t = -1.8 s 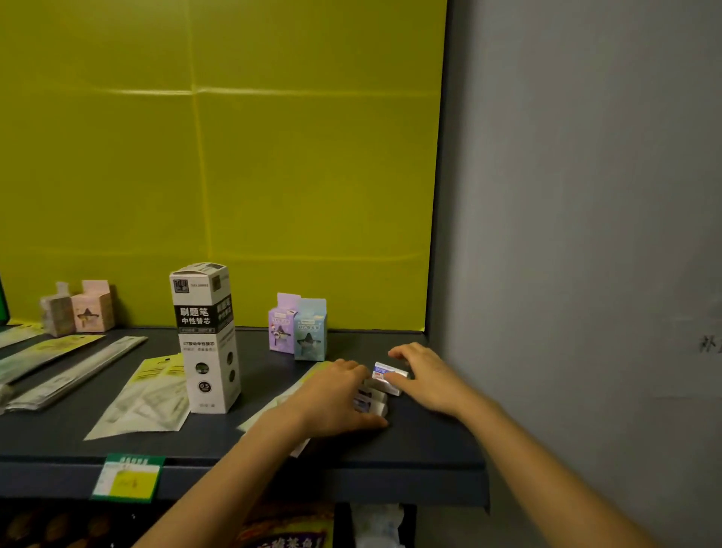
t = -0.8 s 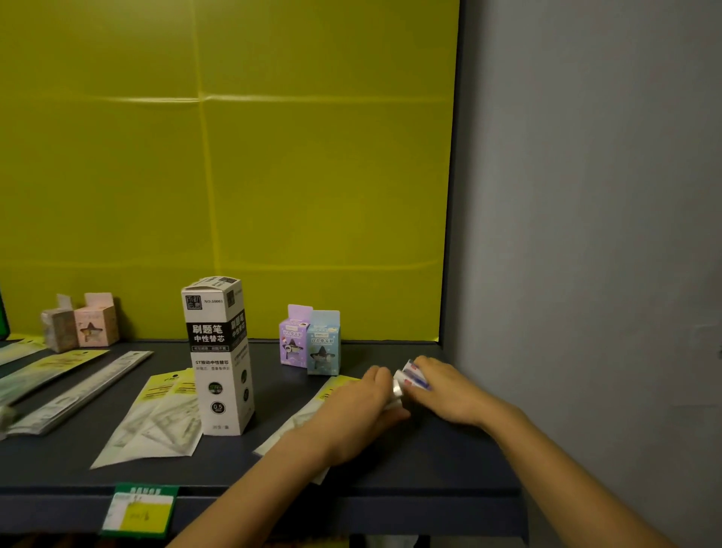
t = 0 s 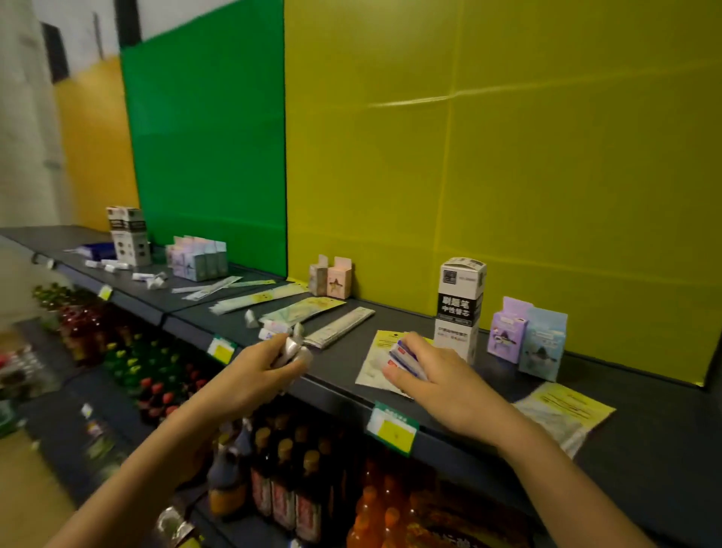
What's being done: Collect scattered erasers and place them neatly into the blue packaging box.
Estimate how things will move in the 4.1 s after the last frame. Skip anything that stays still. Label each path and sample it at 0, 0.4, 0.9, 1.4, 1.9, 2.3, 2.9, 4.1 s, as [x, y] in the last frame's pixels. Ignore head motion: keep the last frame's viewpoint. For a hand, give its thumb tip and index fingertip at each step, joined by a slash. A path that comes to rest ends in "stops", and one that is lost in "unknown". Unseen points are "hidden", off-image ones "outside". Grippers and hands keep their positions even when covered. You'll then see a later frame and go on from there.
bunch of white erasers: [292, 348] [74, 351] outside outside outside [23, 233] [118, 233] [132, 241]
bunch of white erasers: [406, 359] [178, 336] [48, 300] [6, 271] [22, 246] [79, 224] [130, 233] [133, 239]
left hand: [312, 352]/[286, 365] [86, 350]/[53, 363] outside outside outside [22, 234]/[23, 234] [113, 235]/[118, 234] [128, 240]/[132, 242]
right hand: [377, 358]/[398, 365] [160, 333]/[189, 339] [32, 299]/[59, 307] outside/[16, 277] [13, 247]/[29, 247] [76, 226]/[88, 229] [129, 234]/[137, 237] [133, 240]/[140, 241]

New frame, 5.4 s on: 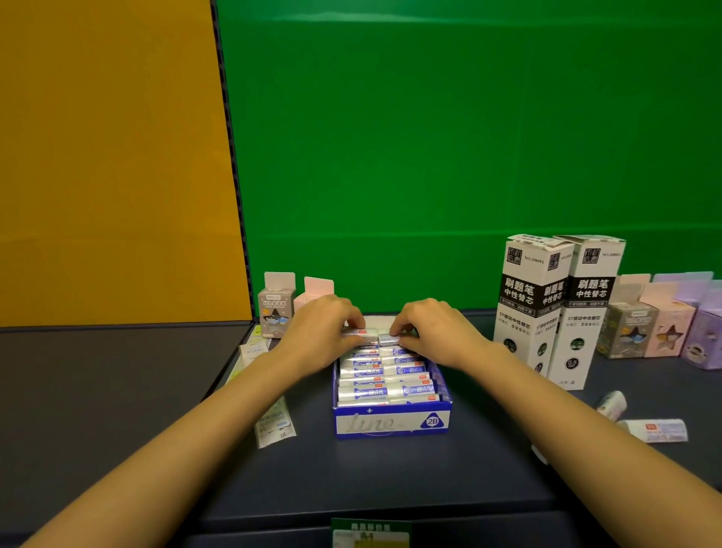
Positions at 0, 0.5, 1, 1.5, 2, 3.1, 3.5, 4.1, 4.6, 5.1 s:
bunch of white erasers: [539, 454] [539, 454] [539, 454] [539, 454] [550, 421] [391, 339] [326, 330] [341, 324] [353, 334] [354, 342]
bunch of white erasers: [639, 423] [639, 423] [639, 423] [639, 423] [610, 416] [499, 362] [405, 322] [393, 341] [399, 330] [401, 319]
left hand: [372, 330]/[366, 319] [361, 334]/[368, 330] [405, 337]/[403, 334] [595, 450]/[565, 387] [568, 443]/[533, 413] [413, 346]/[384, 355] [341, 338]/[335, 337] [356, 340]/[351, 326] [363, 346]/[359, 331] [368, 347]/[362, 338]
right hand: [397, 334]/[387, 327] [397, 335]/[389, 330] [442, 343]/[423, 338] [656, 434]/[604, 384] [628, 438]/[600, 406] [488, 380]/[494, 371] [393, 328]/[405, 328] [390, 344]/[379, 330] [392, 334]/[387, 316] [396, 320]/[392, 318]

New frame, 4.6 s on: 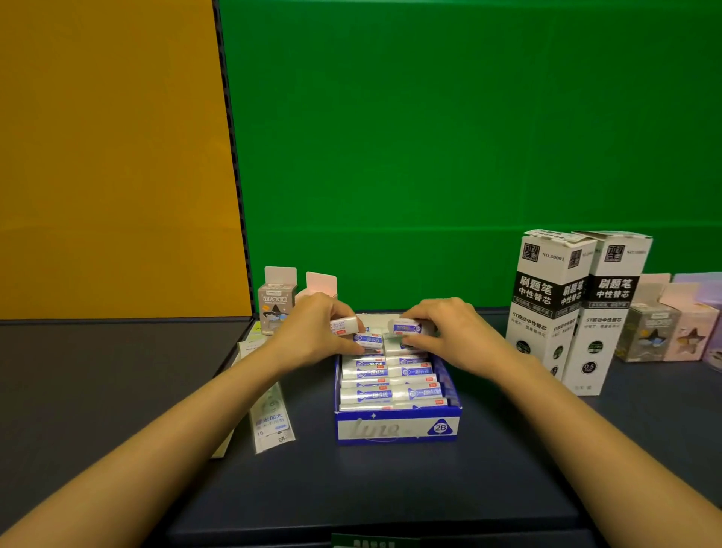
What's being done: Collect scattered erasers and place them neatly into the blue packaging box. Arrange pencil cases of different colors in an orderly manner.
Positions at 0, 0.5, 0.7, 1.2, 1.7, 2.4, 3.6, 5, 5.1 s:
bunch of white erasers: [357, 333] [357, 341] [360, 337] [356, 331] [365, 352] [371, 358] hidden hidden hidden
bunch of white erasers: [405, 329] [407, 318] [410, 334] [408, 353] [405, 358] [406, 359] hidden hidden hidden
grey-brown star-window box: [276, 303] [276, 303] [276, 303] [276, 303] [276, 303] [276, 303] [277, 305] outside outside
pink star-window box: [319, 286] [319, 286] [319, 286] [319, 286] [319, 286] [319, 286] [314, 313] outside outside
left hand: [367, 346]/[363, 330] [372, 347]/[366, 337] [374, 343]/[365, 337] [365, 337]/[371, 322] [377, 357]/[382, 334] [376, 354]/[378, 338] [286, 309]/[271, 283] outside outside
right hand: [397, 334]/[392, 314] [401, 319]/[398, 316] [402, 331]/[392, 323] [406, 359]/[396, 342] [407, 357]/[400, 349] [406, 358]/[402, 348] [311, 317]/[329, 286] outside outside

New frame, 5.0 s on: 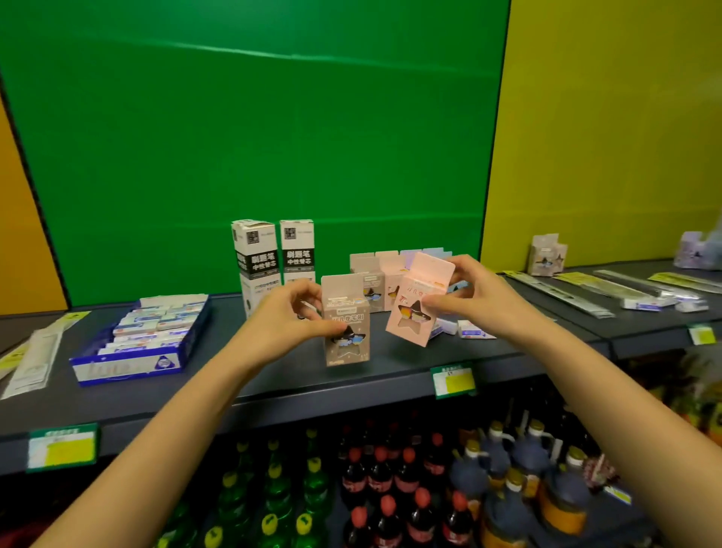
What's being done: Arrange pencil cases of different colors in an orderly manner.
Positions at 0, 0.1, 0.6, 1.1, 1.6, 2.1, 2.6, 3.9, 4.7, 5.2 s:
grey-brown star-window box: [346, 324] [364, 320] [377, 292] stops
pink star-window box: [417, 302] [431, 296] [412, 281] [401, 292] stops
bunch of white erasers: [444, 328] [444, 328] [444, 328] [444, 328] [444, 328] [444, 328] [440, 322] [327, 333] outside [71, 310]
bunch of white erasers: [475, 330] [475, 330] [475, 330] [475, 330] [475, 330] [475, 330] [475, 327] [412, 308] [174, 316] [170, 306]
left hand: [346, 325]/[335, 305] [363, 321]/[353, 300] [377, 294]/[368, 276] [376, 293]/[369, 275] [376, 291]/[362, 270] [449, 324]/[423, 316] [430, 325]/[429, 319] [350, 327]/[331, 345] outside [84, 314]/[82, 311]
right hand: [420, 299]/[428, 271] [433, 296]/[441, 268] [417, 276]/[416, 249] [406, 283]/[405, 258] [408, 277]/[405, 250] [469, 325]/[452, 305] [469, 334]/[467, 320] [406, 308]/[405, 313] [152, 326]/[148, 310] [149, 319]/[147, 302]

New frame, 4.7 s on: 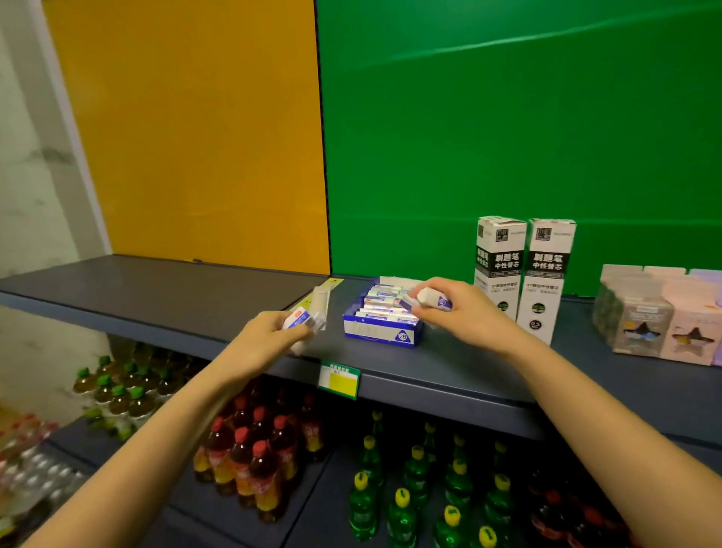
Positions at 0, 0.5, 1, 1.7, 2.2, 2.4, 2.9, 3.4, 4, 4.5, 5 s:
bunch of white erasers: [305, 320] [352, 281] [377, 292] [385, 304] [387, 305] [387, 306] [378, 284] [378, 294] [381, 309] [385, 313] [386, 313]
bunch of white erasers: [425, 299] [410, 288] [409, 300] [411, 303] [415, 303] [415, 304] [413, 284] [404, 302] [401, 309] stops
left hand: [319, 323]/[305, 340] [357, 283]/[354, 280] [375, 290]/[377, 284] [379, 300]/[378, 294] [379, 302]/[379, 297] [375, 300]/[377, 298] [374, 282]/[365, 289] [368, 292]/[376, 283] [373, 305]/[381, 293] [375, 306]/[383, 298] [377, 303]/[379, 303]
right hand: [410, 305]/[406, 290] [396, 296]/[395, 282] [398, 304]/[395, 293] [396, 309]/[396, 297] [399, 306]/[400, 298] [399, 305]/[401, 297] [383, 286]/[404, 287] [395, 307]/[394, 293] [396, 306]/[395, 301] stops

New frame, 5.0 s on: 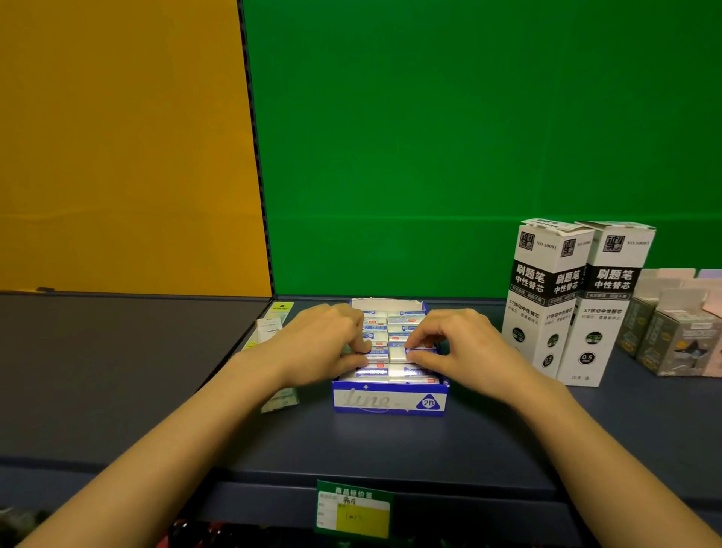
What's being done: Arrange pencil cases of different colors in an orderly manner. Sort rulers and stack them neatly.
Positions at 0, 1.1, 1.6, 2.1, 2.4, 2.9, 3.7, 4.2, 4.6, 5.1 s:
long ruler in yellow-label sleeve: [255, 337] [240, 351] [231, 346] [223, 287] [346, 354] outside outside outside outside outside
short ruler in white sleeve: [279, 395] [274, 364] [270, 356] [307, 323] [535, 422] outside outside outside outside outside
left hand: [376, 352]/[371, 346] [247, 355]/[218, 366] [238, 351]/[222, 351] [226, 294]/[235, 295] [348, 354]/[365, 370] outside outside outside outside outside
right hand: [401, 354]/[400, 344] [255, 362]/[293, 344] [257, 361]/[298, 349] [303, 311]/[322, 324] [521, 389]/[501, 382] outside outside outside outside outside

